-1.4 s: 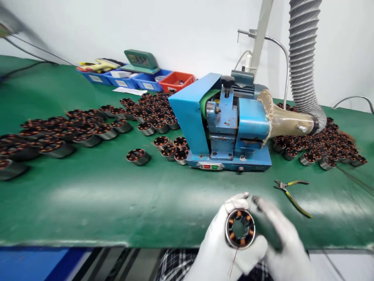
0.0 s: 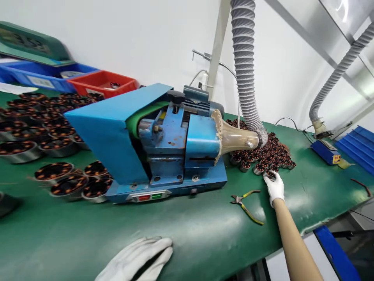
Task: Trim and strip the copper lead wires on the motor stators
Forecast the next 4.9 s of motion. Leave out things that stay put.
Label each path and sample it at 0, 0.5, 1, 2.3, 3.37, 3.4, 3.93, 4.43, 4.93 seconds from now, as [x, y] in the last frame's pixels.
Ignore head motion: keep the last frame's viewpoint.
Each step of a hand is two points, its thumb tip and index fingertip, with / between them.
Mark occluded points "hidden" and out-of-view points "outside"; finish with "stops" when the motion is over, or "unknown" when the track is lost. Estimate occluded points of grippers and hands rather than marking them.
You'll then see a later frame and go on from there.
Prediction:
copper-wound motor stator: [6, 205] [6, 205] [101, 230] [189, 259] [183, 261] [181, 262] [194, 255] [194, 263] [185, 261]

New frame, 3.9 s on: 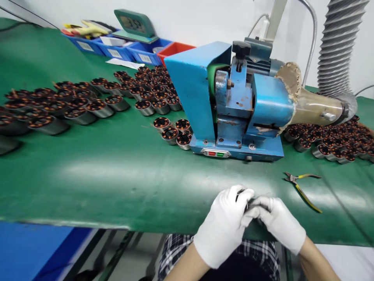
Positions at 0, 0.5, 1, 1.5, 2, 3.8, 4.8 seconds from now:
copper-wound motor stator: [245, 205] [246, 209] [239, 205] [239, 219] [240, 217] [234, 213] [236, 211]
left hand: [249, 210]/[252, 197] [248, 210]/[252, 213] [244, 218]/[243, 193] [245, 229]/[252, 217] [247, 244]/[262, 248] [241, 233]/[248, 216] [243, 226]/[246, 202]
right hand: [252, 209]/[248, 215] [286, 199]/[284, 192] [254, 210]/[251, 197] [257, 213]/[255, 227] [269, 218]/[262, 228] [254, 208]/[253, 221] [300, 190]/[297, 188]

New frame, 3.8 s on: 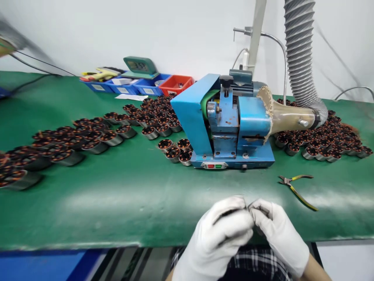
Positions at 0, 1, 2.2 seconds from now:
yellow-handled wire cutters: [294, 186] [295, 187] [272, 240]
left hand: [241, 233]/[243, 215] [245, 231]/[245, 207] [246, 222]/[252, 226]
right hand: [249, 209]/[251, 221] [294, 191]/[292, 189] [269, 251]/[264, 247]

